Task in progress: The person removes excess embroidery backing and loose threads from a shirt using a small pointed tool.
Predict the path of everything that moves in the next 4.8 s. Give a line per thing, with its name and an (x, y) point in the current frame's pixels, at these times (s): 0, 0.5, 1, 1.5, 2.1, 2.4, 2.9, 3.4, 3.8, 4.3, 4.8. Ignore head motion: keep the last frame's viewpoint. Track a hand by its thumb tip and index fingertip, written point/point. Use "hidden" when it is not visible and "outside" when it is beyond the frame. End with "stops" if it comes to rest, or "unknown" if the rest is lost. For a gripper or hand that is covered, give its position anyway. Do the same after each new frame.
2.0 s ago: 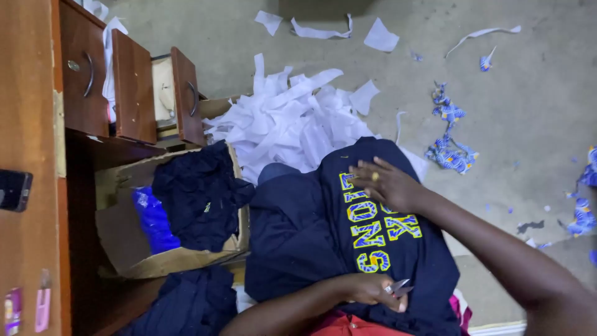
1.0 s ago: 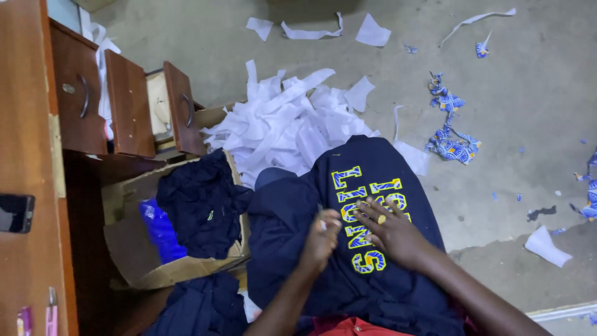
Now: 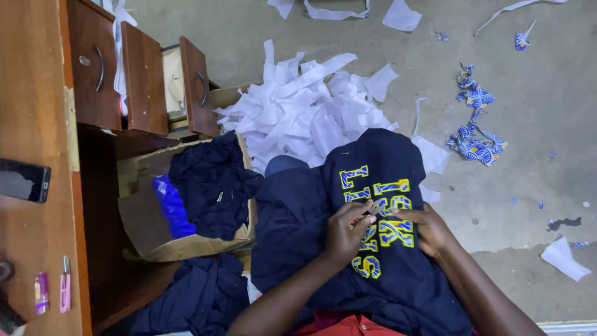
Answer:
small metal thread snips: (376, 211) (377, 216) (376, 220) (370, 235) (368, 242) (369, 243) (365, 243) (362, 246) (359, 240) (366, 241) (370, 251)
left hand: (371, 219)/(371, 203) (369, 227)/(373, 209) (368, 230)/(371, 212) (364, 244)/(366, 227) (357, 249)/(367, 232) (357, 250)/(369, 233) (352, 249)/(365, 235) (352, 250)/(363, 238) (350, 246)/(359, 231) (352, 245)/(366, 232) (369, 263)/(362, 244)
right hand: (397, 215)/(391, 208) (407, 231)/(402, 214) (412, 236)/(408, 215) (413, 251)/(407, 225) (414, 262)/(406, 232) (414, 264)/(405, 236) (413, 266)/(406, 239) (407, 269)/(399, 242) (409, 265)/(400, 241) (407, 264)/(398, 243) (403, 256)/(401, 235)

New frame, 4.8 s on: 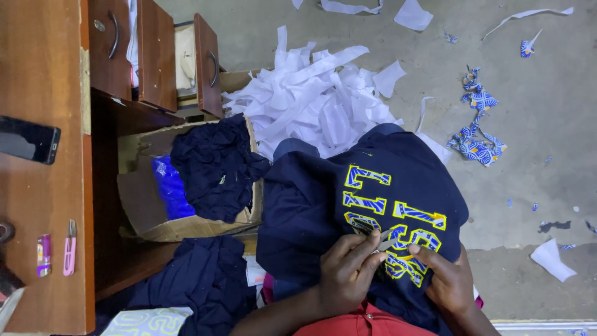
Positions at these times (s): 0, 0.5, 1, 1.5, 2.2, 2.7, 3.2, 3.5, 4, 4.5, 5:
small metal thread snips: (385, 242) (385, 244) (382, 245) (384, 244) (387, 241) (402, 263) (416, 284) (378, 233) (408, 239) (410, 240) (381, 219)
left hand: (382, 254)/(378, 235) (380, 255)/(383, 235) (378, 254)/(380, 236) (378, 255)/(379, 237) (384, 251)/(383, 230) (375, 322)/(382, 328) (411, 275)/(427, 257) (393, 252)/(380, 211) (399, 253)/(406, 229) (401, 254)/(407, 229) (388, 230)/(385, 204)
right hand: (415, 251)/(413, 231) (408, 254)/(411, 230) (410, 254)/(409, 240) (410, 255)/(416, 233) (412, 254)/(414, 235) (439, 220)/(404, 218) (440, 216)/(414, 227) (425, 218)/(418, 216) (428, 220)/(422, 217) (427, 225)/(425, 228) (421, 228)/(409, 212)

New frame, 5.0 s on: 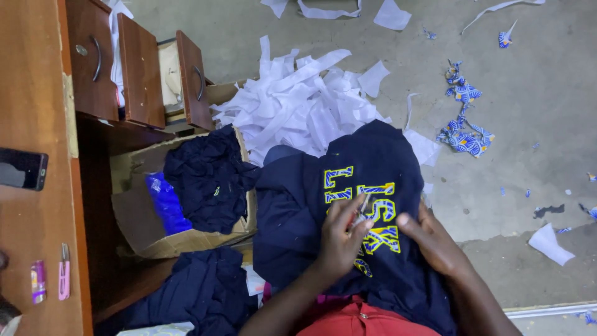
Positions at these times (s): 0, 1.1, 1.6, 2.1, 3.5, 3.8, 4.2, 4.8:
navy shirt with ISK LIONS lettering: (362, 215) (368, 225) (381, 195) (396, 208) (383, 201) stops
navy shirt with ISK LIONS lettering: (211, 180) (211, 180) (211, 180) (221, 177) (252, 187) (303, 182) (312, 208) (338, 207)
small metal thread snips: (361, 216) (330, 163) (257, 176) (205, 185) hidden (300, 258) (319, 280) (279, 205)
left hand: (368, 226)/(365, 201) (323, 162)/(324, 137) (239, 168)/(239, 166) (203, 189)/(207, 190) (179, 246)/(169, 238) (285, 261)/(290, 253) (331, 303)/(346, 281) (298, 213)/(270, 190)
right hand: (401, 222)/(390, 206) (414, 240)/(406, 237) (442, 193)/(445, 191) (444, 200)/(455, 193) (344, 145)/(342, 152) (361, 129)/(348, 120) (372, 212)/(357, 210) (376, 234)/(362, 212)

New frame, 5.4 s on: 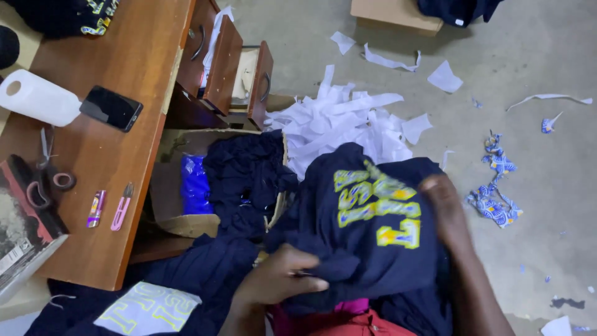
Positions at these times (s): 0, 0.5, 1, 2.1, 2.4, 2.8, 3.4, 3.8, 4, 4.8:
navy shirt with ISK LIONS lettering: (370, 215) (372, 224) (367, 228) (373, 228) (372, 228) (377, 228) (379, 231) stops
small metal thread snips: (338, 231) (349, 263) (337, 244) (396, 269) (392, 269) (385, 262) (394, 271) (397, 273) (398, 274) (392, 275)
left hand: (321, 285)/(296, 280) (367, 288)/(363, 245) (343, 256)/(336, 222) (382, 278)/(386, 271) (379, 273)/(384, 266) (375, 271)/(380, 255) (380, 277)/(390, 267) (384, 277)/(392, 270) (385, 277)/(392, 272) (384, 283)/(389, 269)
right hand: (433, 187)/(424, 189) (432, 259)/(422, 279) (404, 256)/(395, 252) (418, 255)/(408, 254) (415, 260)/(406, 263) (424, 253)/(403, 246) (426, 257)/(407, 253) (426, 257)/(408, 251) (427, 256)/(409, 250) (430, 254)/(408, 246)

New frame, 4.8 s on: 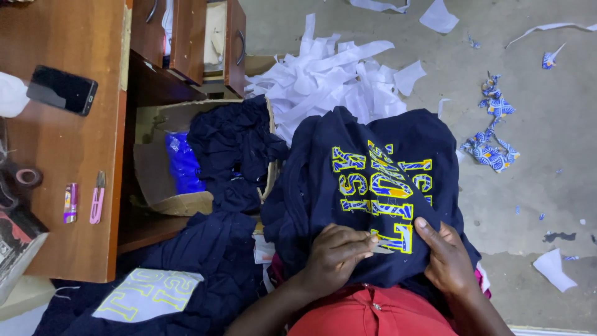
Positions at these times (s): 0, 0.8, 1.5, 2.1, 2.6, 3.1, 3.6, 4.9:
navy shirt with ISK LIONS lettering: (368, 198) (372, 197) (376, 197) (380, 198) (381, 199) stops
small metal thread snips: (380, 246) (371, 247) (376, 243) (361, 238) (364, 242) (367, 244) (367, 245) (367, 255)
left hand: (372, 255)/(377, 241) (362, 254)/(365, 242) (366, 250)/(372, 242) (352, 249)/(356, 235) (355, 251)/(360, 238) (359, 251)/(361, 242) (358, 251)/(362, 242) (357, 261)/(362, 251)
right hand: (420, 222)/(397, 215) (429, 218)/(401, 214) (430, 226)/(409, 216) (420, 241)/(402, 231) (421, 242)/(402, 233) (420, 246)/(402, 227) (418, 245)/(402, 230) (420, 245)/(400, 235)

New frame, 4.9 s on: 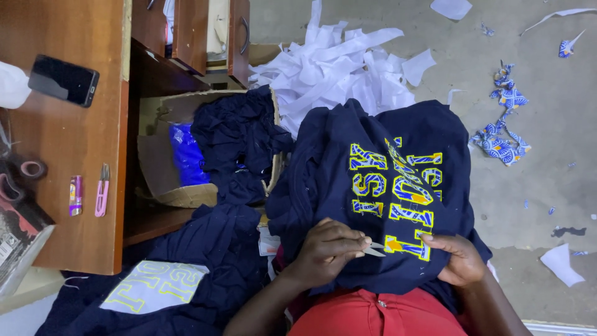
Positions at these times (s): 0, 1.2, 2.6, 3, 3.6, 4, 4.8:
navy shirt with ISK LIONS lettering: (386, 197) (385, 194) (368, 195) stops
small metal thread snips: (373, 249) (372, 246) (385, 242) (386, 228) (389, 238) (388, 237) (399, 241)
left hand: (362, 255)/(368, 246) (360, 250)/(367, 247) (375, 253)/(380, 237) (377, 240)/(380, 224) (376, 240)/(384, 234) (376, 247)/(384, 230) (384, 250)/(393, 235)
right hand: (427, 239)/(407, 229) (425, 238)/(406, 228) (415, 226)/(401, 209) (416, 232)/(403, 215) (416, 232)/(402, 219) (417, 236)/(404, 220) (421, 237)/(403, 217)

